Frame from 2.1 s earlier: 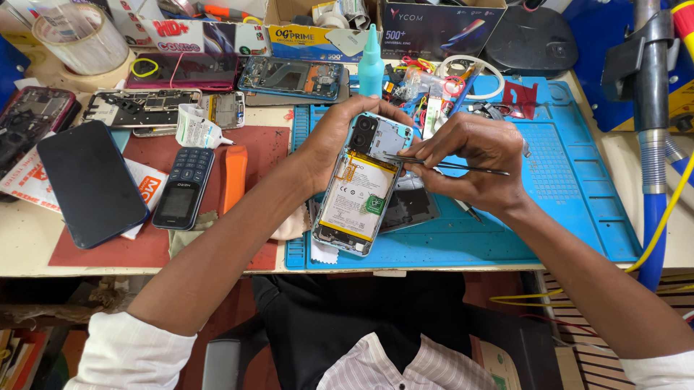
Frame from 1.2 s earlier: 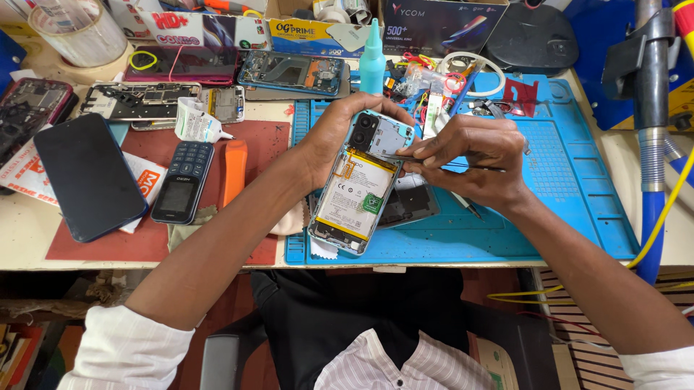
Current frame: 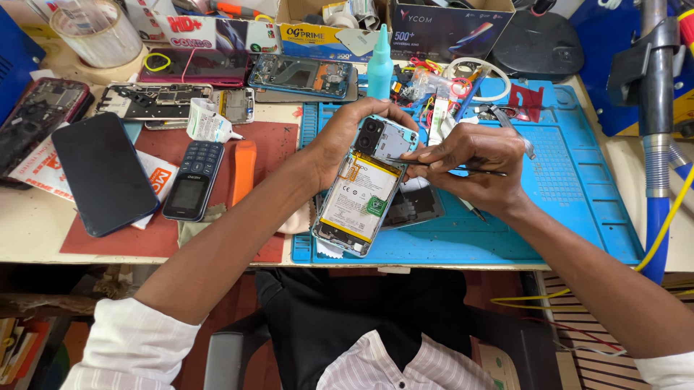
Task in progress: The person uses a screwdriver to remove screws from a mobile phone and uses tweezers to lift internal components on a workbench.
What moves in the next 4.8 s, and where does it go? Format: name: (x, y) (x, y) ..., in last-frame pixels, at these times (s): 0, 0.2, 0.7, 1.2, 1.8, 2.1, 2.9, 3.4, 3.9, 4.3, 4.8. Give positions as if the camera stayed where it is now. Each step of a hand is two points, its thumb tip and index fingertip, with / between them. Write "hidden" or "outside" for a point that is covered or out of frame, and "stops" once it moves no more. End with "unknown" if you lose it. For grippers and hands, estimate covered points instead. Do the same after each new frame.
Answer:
light blue opened smartphone with exposed battery: (364, 186) (365, 187) (366, 186) (353, 175) (354, 175) (356, 174) (358, 176) (360, 176) (361, 176) stops
black tweezers: (449, 167) (451, 167) (454, 168) (492, 152) (492, 131) (458, 133) (444, 164) stops
gray electric screwdriver: (468, 206) (468, 206) (468, 206) (468, 206) (468, 206) (468, 206) (451, 163) (453, 111) (456, 100) (530, 66) (511, 109)
left hand: (387, 100)/(413, 127) (388, 101)/(413, 129) (389, 100)/(412, 130) (375, 91)/(403, 118) (377, 88)/(405, 117) (376, 79)/(404, 116) (378, 81)/(407, 116) (378, 78)/(406, 117) (376, 78)/(410, 118) (386, 85)/(415, 118) (383, 84)/(412, 118)
right hand: (421, 170)/(439, 173) (422, 172)/(439, 177) (423, 171)/(444, 178) (459, 166)/(477, 162) (467, 136)/(476, 124) (450, 147)/(445, 124) (456, 160)/(446, 145) (480, 108)/(464, 107) (474, 100)/(454, 110) (515, 75)/(525, 52) (469, 120)/(495, 106)

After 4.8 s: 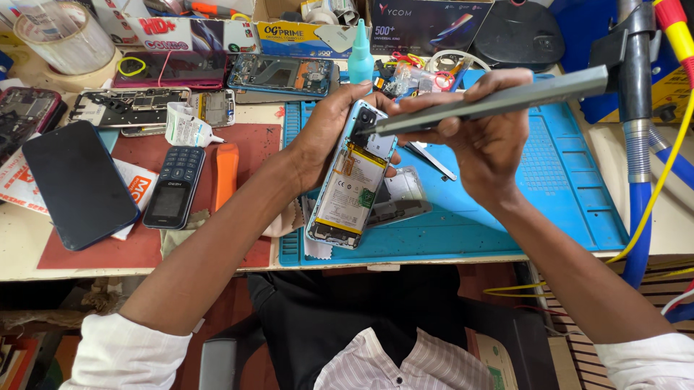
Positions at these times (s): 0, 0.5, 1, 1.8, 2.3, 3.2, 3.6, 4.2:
gray electric screwdriver: (490, 104) (483, 119) (486, 131) (487, 132) (486, 136) (484, 142) (482, 142) (454, 104)
left hand: (365, 80)/(396, 114) (369, 86)/(394, 117) (371, 84)/(392, 122) (371, 85)/(392, 124) stops
right hand: (451, 115)/(477, 101) (439, 132)/(468, 112) (424, 145)/(428, 127) (428, 142)/(457, 119) (430, 146)/(466, 122) (429, 150)/(457, 119) (430, 149)/(458, 123) (441, 113)/(456, 108)

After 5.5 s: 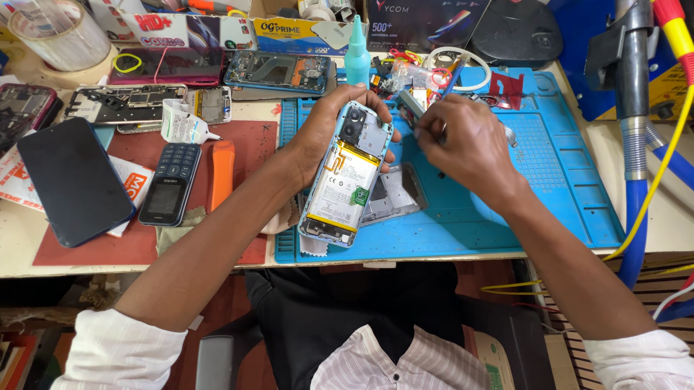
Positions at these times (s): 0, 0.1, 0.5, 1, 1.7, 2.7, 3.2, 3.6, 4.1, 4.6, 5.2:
light blue opened smartphone with exposed battery: (346, 174) (347, 174) (347, 175) (354, 175) (363, 178) (367, 180) stops
black tweezers: (445, 121) (446, 119) (434, 95) (455, 100) (422, 158) (413, 164) (414, 165) (412, 166) stops
left hand: (361, 83)/(385, 119) (363, 82)/(387, 118) (363, 85)/(388, 118) (358, 87)/(384, 111) (359, 90)/(385, 108) (358, 94)/(385, 109) (356, 92)/(385, 107) (355, 93)/(382, 107) (354, 87)/(382, 104) (357, 90)/(383, 108) (361, 89)/(387, 109)
right hand: (420, 135)/(426, 129) (431, 113)/(435, 111) (434, 99)/(438, 91) (446, 148)/(434, 77) (391, 156)/(399, 146) (383, 165)/(393, 158) (383, 166)/(393, 159) (381, 166)/(390, 160) (378, 169)/(389, 162) (380, 167)/(395, 160) (382, 169)/(396, 164)

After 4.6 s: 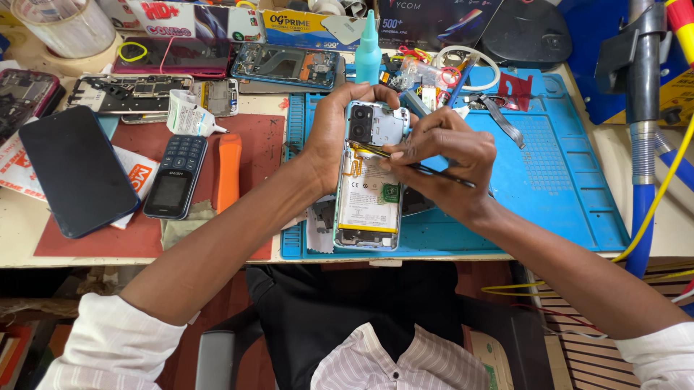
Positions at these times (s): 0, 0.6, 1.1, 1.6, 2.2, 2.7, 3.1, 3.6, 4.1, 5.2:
light blue opened smartphone with exposed battery: (371, 177) (375, 177) (368, 177) (332, 167) (332, 170) (347, 169) (352, 171) (356, 173) (363, 147) (379, 110)
black tweezers: (414, 165) (417, 167) (441, 146) (482, 136) (469, 162) (486, 90) (431, 138) (448, 169) stops
left hand: (364, 85)/(389, 104) (367, 84)/(393, 106) (365, 88)/(392, 108) (358, 84)/(378, 111) (366, 90)/(381, 119) (362, 79)/(390, 104) (366, 82)/(398, 107) (362, 84)/(395, 102) (329, 70)/(367, 59) (294, 22)/(377, 10)
right hand: (385, 166)/(401, 158) (387, 168)/(401, 162) (414, 144)/(431, 143) (439, 139)/(459, 129) (439, 173)/(446, 161) (470, 95)/(458, 76) (423, 151)/(423, 130) (418, 130)/(425, 142) (402, 199)/(402, 187) (448, 123)/(433, 133)

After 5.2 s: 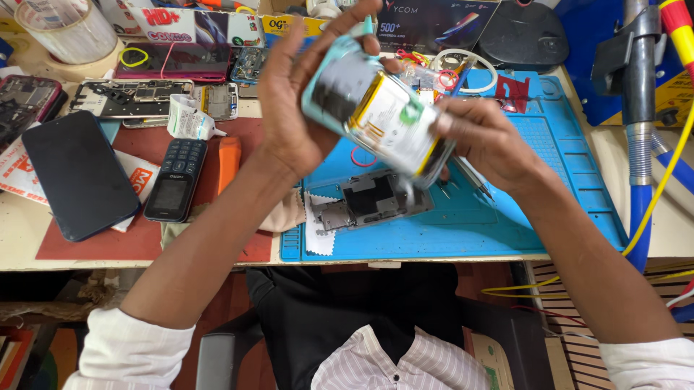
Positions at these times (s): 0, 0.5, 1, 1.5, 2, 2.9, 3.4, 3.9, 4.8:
light blue opened smartphone with exposed battery: (377, 114) (393, 194) (365, 172) (367, 176) stops
gray electric screwdriver: (468, 171) (468, 171) (448, 145) (448, 97) (524, 69) (515, 83) (513, 88) (514, 86) (521, 86)
left hand: (294, 28)/(375, 16) (435, 164)/(447, 163) (399, 131)/(413, 110) (398, 137)/(406, 113) (392, 140)/(414, 115) (388, 142)/(410, 122) stops
right hand: (445, 126)/(431, 136) (427, 139)/(422, 146) (439, 152)/(450, 127) (456, 105)/(435, 90) (488, 80)/(510, 71) (470, 94)/(499, 80) (465, 98)/(493, 84) (466, 97)/(493, 85) (471, 95)/(499, 84)

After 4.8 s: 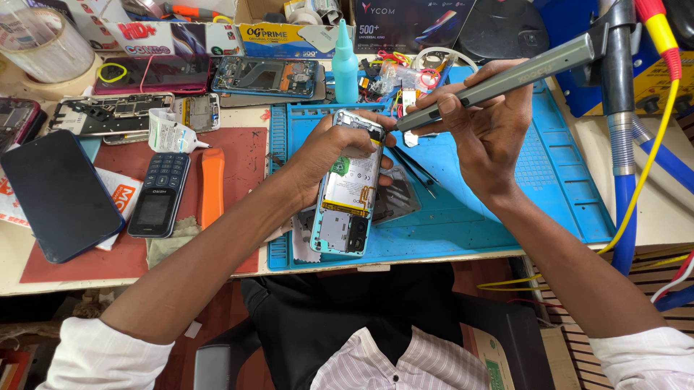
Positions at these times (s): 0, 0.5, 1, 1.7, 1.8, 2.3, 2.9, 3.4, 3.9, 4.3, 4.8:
light blue opened smartphone with exposed battery: (348, 182) (347, 182) (348, 183) (347, 184) (347, 183) (346, 185) (330, 175) (333, 178) (334, 178) stops
gray electric screwdriver: (494, 85) (495, 85) (471, 61) (390, 112) (390, 112) (390, 112) (390, 112) (390, 112) (420, 154) (416, 145) (507, 59)
left hand: (369, 147)/(394, 127) (369, 147)/(394, 127) (368, 146)/(389, 123) (369, 146)/(382, 121) (368, 146)/(381, 123) (372, 146)/(385, 127) (358, 135)/(378, 122) (361, 140)/(381, 126) (363, 139)/(381, 125) (363, 137)/(377, 121) (364, 131)/(383, 115)
right hand: (447, 95)/(474, 83) (449, 96)/(475, 83) (451, 82)/(458, 72) (399, 137)/(396, 125) (397, 139)/(393, 126) (399, 144)/(394, 135) (399, 169)/(393, 161) (398, 167)/(391, 165) (416, 160)/(412, 134) (416, 156)/(415, 136) (489, 65)/(490, 57)

